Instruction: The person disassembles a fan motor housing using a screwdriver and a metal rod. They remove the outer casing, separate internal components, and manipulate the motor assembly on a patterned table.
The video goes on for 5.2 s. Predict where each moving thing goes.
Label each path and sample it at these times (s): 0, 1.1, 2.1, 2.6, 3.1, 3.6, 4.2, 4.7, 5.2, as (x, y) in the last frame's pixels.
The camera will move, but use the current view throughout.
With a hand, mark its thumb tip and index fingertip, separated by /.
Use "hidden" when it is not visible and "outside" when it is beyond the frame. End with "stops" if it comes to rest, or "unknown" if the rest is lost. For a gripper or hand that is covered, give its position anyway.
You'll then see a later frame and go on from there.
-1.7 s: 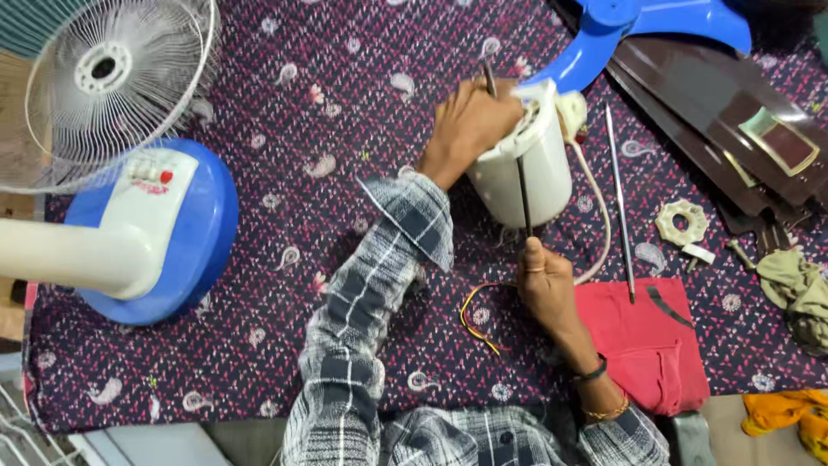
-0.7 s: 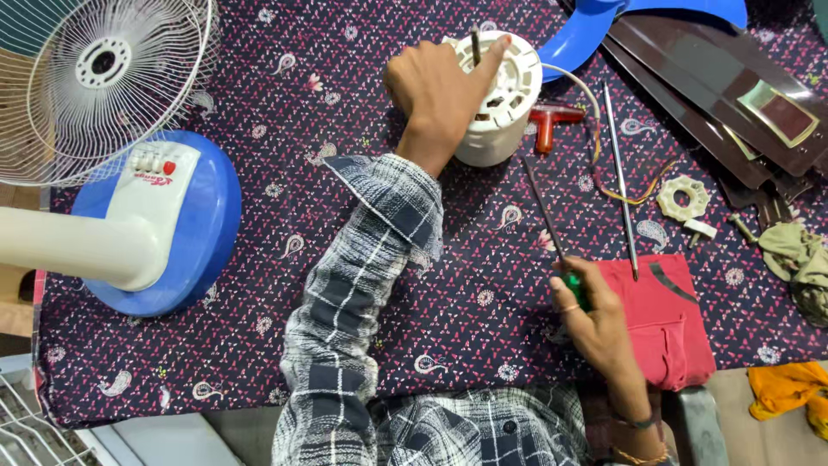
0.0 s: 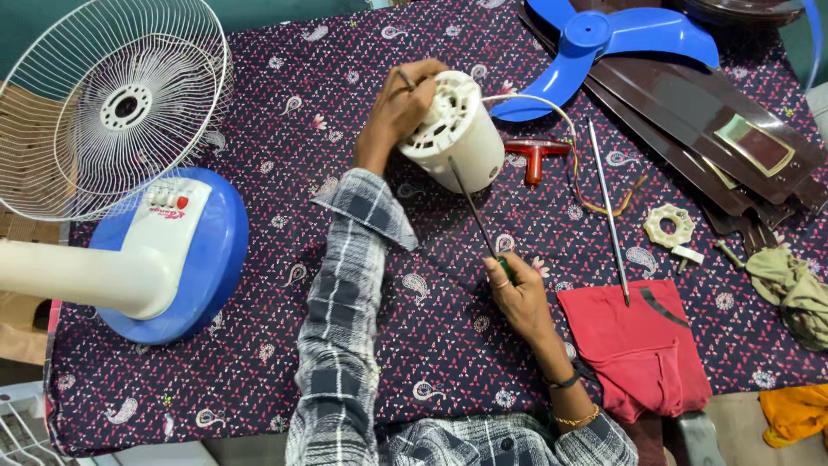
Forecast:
white plastic motor casing: (466, 155) (397, 212) (409, 200) (402, 179) (402, 169) (411, 159) (411, 174) (432, 178) (455, 206)
round white slotted cover plate: (441, 114) (389, 158) (402, 148) (405, 135) (397, 121) (409, 110) (397, 126) (428, 124) (465, 166)
green-handled screwdriver: (489, 243) (448, 263) (451, 250) (465, 244) (447, 212) (440, 200) (427, 203) (478, 204) (592, 229)
left hand: (426, 86)/(444, 77) (393, 130)/(385, 147) (387, 104)/(379, 107) (426, 99)/(411, 89) (426, 95)/(405, 93) (413, 80)/(405, 83) (388, 98)/(384, 110) (410, 95)/(410, 108) (478, 120)/(441, 115)
right hand: (488, 261)/(491, 279) (449, 283)/(450, 290) (459, 262)/(458, 301) (469, 258)/(482, 275) (451, 232)/(461, 256) (442, 218)/(450, 243) (430, 217)/(431, 244) (488, 228)/(504, 266) (608, 256)/(659, 273)

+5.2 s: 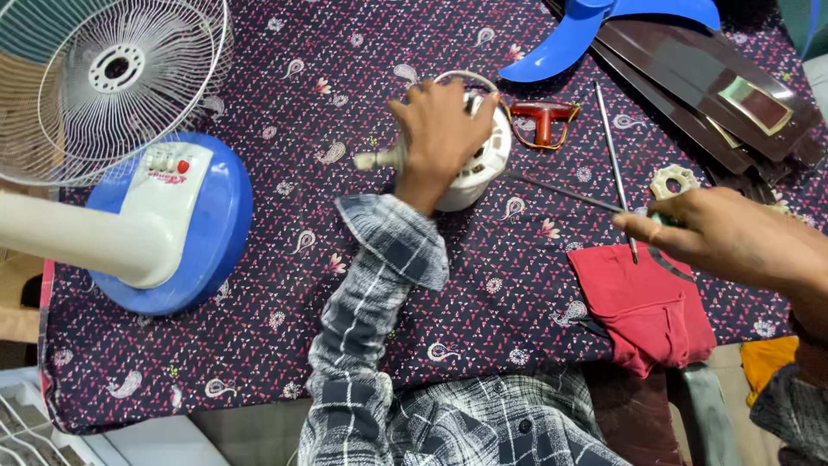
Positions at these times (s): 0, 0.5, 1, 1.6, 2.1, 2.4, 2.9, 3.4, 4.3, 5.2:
white plastic motor casing: (466, 186) (447, 167) (445, 163) (447, 167) (458, 158) (451, 149) (466, 154) (424, 162) (430, 151) (431, 143)
round white slotted cover plate: (476, 145) (448, 118) (439, 113) (429, 121) (444, 107) (436, 97) (474, 124) (424, 116) (427, 110) (416, 101)
green-handled screwdriver: (605, 206) (507, 226) (469, 222) (431, 204) (443, 199) (456, 204) (541, 205) (536, 256) (554, 274) (472, 222)
left hand: (491, 97)/(452, 92) (455, 75)/(452, 59) (442, 76)/(446, 81) (436, 83)/(442, 93) (424, 68)/(417, 82) (406, 57)/(404, 68) (470, 73)/(451, 83) (434, 100)/(380, 110) (461, 163)/(392, 96) (464, 150)/(375, 117)
right hand: (623, 232)/(671, 248) (515, 247)/(533, 269) (477, 240)/(495, 263) (442, 222)/(454, 247) (448, 222)/(450, 250) (468, 225)/(481, 260) (557, 221)/(606, 248) (550, 279)/(567, 295) (549, 291)/(555, 274) (487, 237)/(475, 253)

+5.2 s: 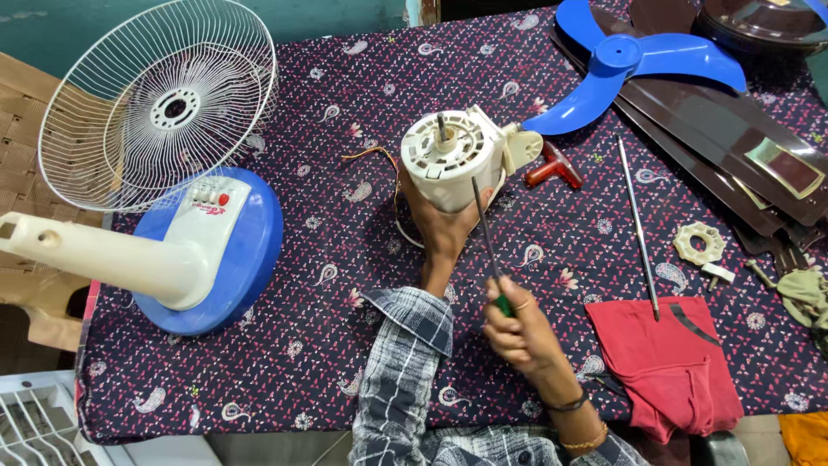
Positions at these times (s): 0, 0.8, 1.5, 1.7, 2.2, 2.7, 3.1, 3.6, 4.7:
white plastic motor casing: (457, 185) (460, 195) (458, 204) (458, 193) (457, 197) (466, 218) (416, 245) (393, 286) (395, 259)
round white slotted cover plate: (444, 145) (459, 155) (460, 166) (476, 164) (472, 168) (507, 201) (454, 201) (431, 268) (483, 205)
fan motor with bracket and cord: hidden hidden hidden hidden hidden hidden (443, 219) hidden (408, 249)
green-handled screwdriver: (493, 265) (455, 290) (506, 202) (512, 249) (531, 272) (592, 255) (583, 253) (585, 261) (585, 261)
left hand: (489, 192)/(404, 158) (497, 200)/(420, 150) (500, 205)/(433, 156) (491, 212)/(426, 155) (482, 235)/(422, 152) (491, 253)/(440, 180) (432, 268)/(391, 195) (435, 308)/(377, 245) (419, 302)/(378, 234)
right hand: (507, 280)/(495, 295) (489, 314)/(497, 302) (510, 228)/(532, 235) (523, 275)/(534, 272) (554, 308)/(569, 286) (574, 286)/(599, 259) (575, 278)/(593, 262) (439, 330)/(463, 211) (484, 235)/(494, 185)

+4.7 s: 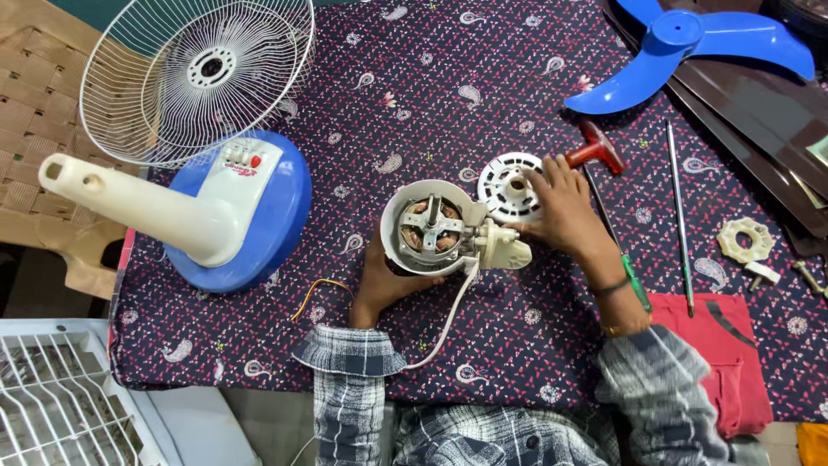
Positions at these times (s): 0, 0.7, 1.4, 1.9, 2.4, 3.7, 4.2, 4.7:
white plastic motor casing: (420, 236) (440, 246) (434, 249) (317, 140) (351, 114) (402, 95) stops
round white slotted cover plate: (514, 186) (517, 186) (517, 186) (517, 186) (517, 186) (517, 186) (517, 186) (502, 153)
fan motor with bracket and cord: (433, 227) (444, 239) (500, 242) (584, 234) (564, 238) (540, 232) (433, 272) (441, 274)
left hand: (441, 281)/(404, 209) (450, 287)/(410, 208) (453, 288)/(408, 212) (350, 172)/(276, 133) (329, 96)/(317, 110) (514, 286)/(492, 238) (400, 315)/(379, 272) (411, 248)/(397, 225)
right hand: (512, 217)/(527, 166) (489, 249)/(492, 253) (576, 255)/(535, 255) (653, 267)/(612, 267) (609, 281)/(574, 301) (555, 332)/(551, 338) (581, 314)/(581, 318) (521, 203)/(525, 154)

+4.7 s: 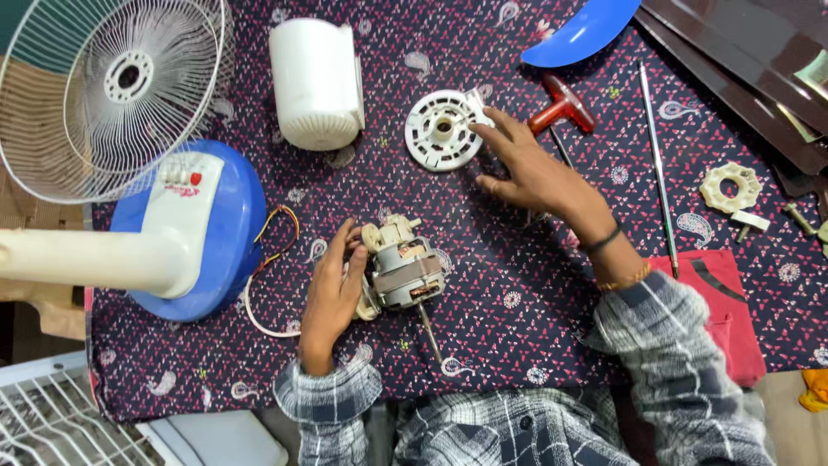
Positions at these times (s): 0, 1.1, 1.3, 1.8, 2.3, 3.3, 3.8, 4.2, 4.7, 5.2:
fan motor with bracket and cord: (404, 269) (448, 256) (451, 273) (464, 210) (459, 199) (478, 206) (484, 208) (481, 209) (481, 209) (503, 220)
green-handled screwdriver: (561, 146) (583, 236) (586, 239) (663, 239) (697, 173) (609, 138) (604, 139) (600, 142) (594, 141) (604, 156)
left hand: (364, 249)/(349, 222) (474, 279)/(433, 222) (478, 322)/(446, 244) (473, 261)/(448, 152) (477, 245)/(428, 153) (495, 242)/(448, 161) (499, 246)/(457, 165) (493, 247)/(451, 165) (495, 248)/(451, 165) (503, 260)/(478, 173)
right hand: (477, 180)/(474, 124) (578, 278)/(603, 241) (598, 283)/(615, 252) (684, 240)/(732, 219) (743, 162)/(790, 110) (666, 53)/(665, 57) (645, 63)/(656, 57) (641, 62)/(649, 64) (636, 64)/(637, 71) (662, 89)/(674, 61)

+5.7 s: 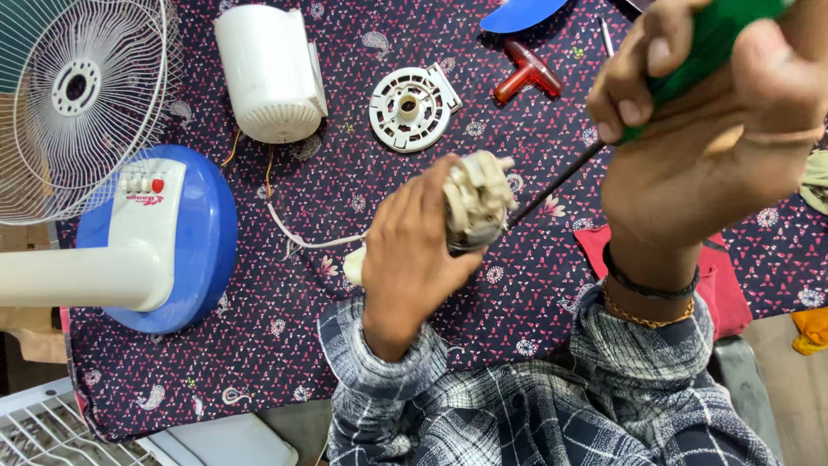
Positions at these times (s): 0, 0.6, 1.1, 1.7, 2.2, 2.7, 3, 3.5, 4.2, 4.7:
fan motor with bracket and cord: (476, 202) (440, 177) (462, 189) (402, 213) (386, 191) (387, 194) (387, 194) (389, 194) (374, 202) (392, 180)
green-handled screwdriver: (621, 132) (600, 131) (630, 158) (640, 185) (607, 280) (540, 287) (470, 279) (484, 244) stops
long metal rod: (607, 39) (607, 39) (607, 39) (607, 39) (607, 39) (607, 39) (607, 39) (607, 39) (577, 142) (584, 136)
left hand: (482, 238)/(448, 152) (458, 216)/(403, 133) (472, 233)/(430, 146) (394, 240)/(395, 165) (343, 170)/(381, 148) (341, 135)/(376, 149) (341, 130)/(377, 146) (336, 125)/(370, 139) (304, 135)/(335, 149) (356, 135)/(369, 134)
right hand: (734, 47)/(736, 23) (709, 75)/(701, 54) (763, 96)/(746, 76) (740, 195)/(715, 179) (643, 306)/(653, 278) (562, 314)/(543, 297) (501, 286)/(471, 295) (551, 247)/(570, 231) (550, 107)/(551, 64) (602, 143)/(618, 146)

